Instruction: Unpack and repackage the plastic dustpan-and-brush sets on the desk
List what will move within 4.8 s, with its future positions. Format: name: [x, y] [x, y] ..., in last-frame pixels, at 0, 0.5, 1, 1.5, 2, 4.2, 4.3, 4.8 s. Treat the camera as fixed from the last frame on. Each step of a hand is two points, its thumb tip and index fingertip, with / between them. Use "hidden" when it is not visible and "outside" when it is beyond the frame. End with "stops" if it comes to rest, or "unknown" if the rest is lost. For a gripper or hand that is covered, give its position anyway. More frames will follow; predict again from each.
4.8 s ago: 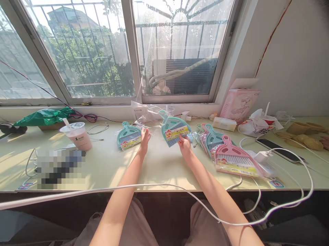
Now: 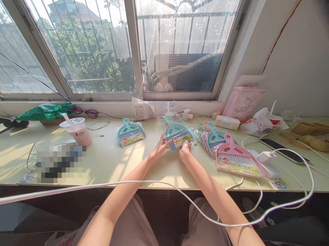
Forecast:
green dustpan-and-brush set in clear bag: [177, 135] [169, 134] [165, 132] [165, 132] [166, 132] [171, 129] [171, 129] [170, 133]
left hand: [173, 139]/[171, 133] [168, 140]/[163, 130] [158, 135]/[156, 127] [156, 135]/[152, 127] [158, 132]/[153, 128] [167, 136]/[167, 137] [166, 136]/[165, 138] [166, 136]/[163, 137]
right hand: [184, 138]/[184, 138] [180, 134]/[180, 134] [176, 135]/[176, 133] [173, 136]/[174, 134] [173, 135]/[174, 135] unknown

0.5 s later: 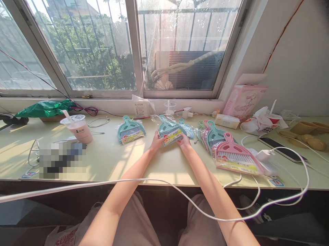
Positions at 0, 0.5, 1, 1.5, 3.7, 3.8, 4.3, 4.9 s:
left hand: [168, 137]/[163, 128] [158, 133]/[156, 125] [157, 133]/[153, 125] [158, 130]/[154, 126] [167, 134]/[167, 135] [167, 133]/[166, 136] [166, 134]/[164, 135] [163, 134]/[162, 134]
right hand: [180, 133]/[181, 132] [176, 133]/[177, 131] [173, 134]/[174, 132] [173, 133]/[174, 134] unknown

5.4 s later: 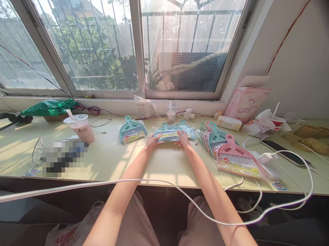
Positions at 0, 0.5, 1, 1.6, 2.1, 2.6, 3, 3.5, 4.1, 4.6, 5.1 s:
right hand: [176, 132]/[180, 131] [172, 139]/[179, 132] [174, 137]/[180, 133] [175, 138]/[176, 132] [176, 138]/[176, 136] [176, 138]/[175, 132] [177, 137]/[175, 134] stops

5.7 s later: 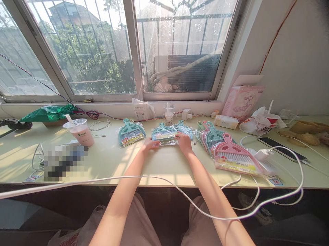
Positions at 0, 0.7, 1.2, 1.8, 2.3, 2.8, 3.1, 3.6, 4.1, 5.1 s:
left hand: [162, 142]/[159, 140] [161, 142]/[159, 138] [161, 142]/[158, 139] [159, 140]/[155, 139] [157, 140]/[153, 140] [155, 136]/[153, 131] [158, 137]/[157, 132] [154, 135]/[154, 137] [155, 139]/[149, 135] [146, 147]/[144, 135]
right hand: [177, 137]/[173, 137] [177, 137]/[174, 137] [176, 137]/[174, 137] [176, 136]/[172, 133] [175, 139]/[172, 135] [174, 135]/[171, 136] [175, 134]/[172, 134] [168, 137]/[169, 141] [171, 140]/[173, 134] [172, 139]/[171, 134]

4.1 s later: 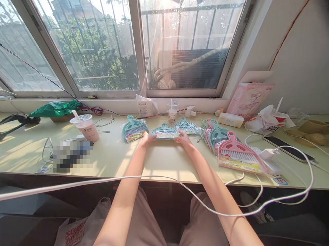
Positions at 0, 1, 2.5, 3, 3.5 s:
green dustpan-and-brush set in clear bag: [164, 132] [165, 130] [135, 140] [139, 131] [137, 130]
left hand: [158, 136]/[152, 131] [150, 144]/[148, 132] unknown
right hand: [174, 137]/[176, 131] [175, 136]/[174, 132] [147, 139]/[144, 134] [152, 134]/[151, 129] [149, 134]/[148, 131]

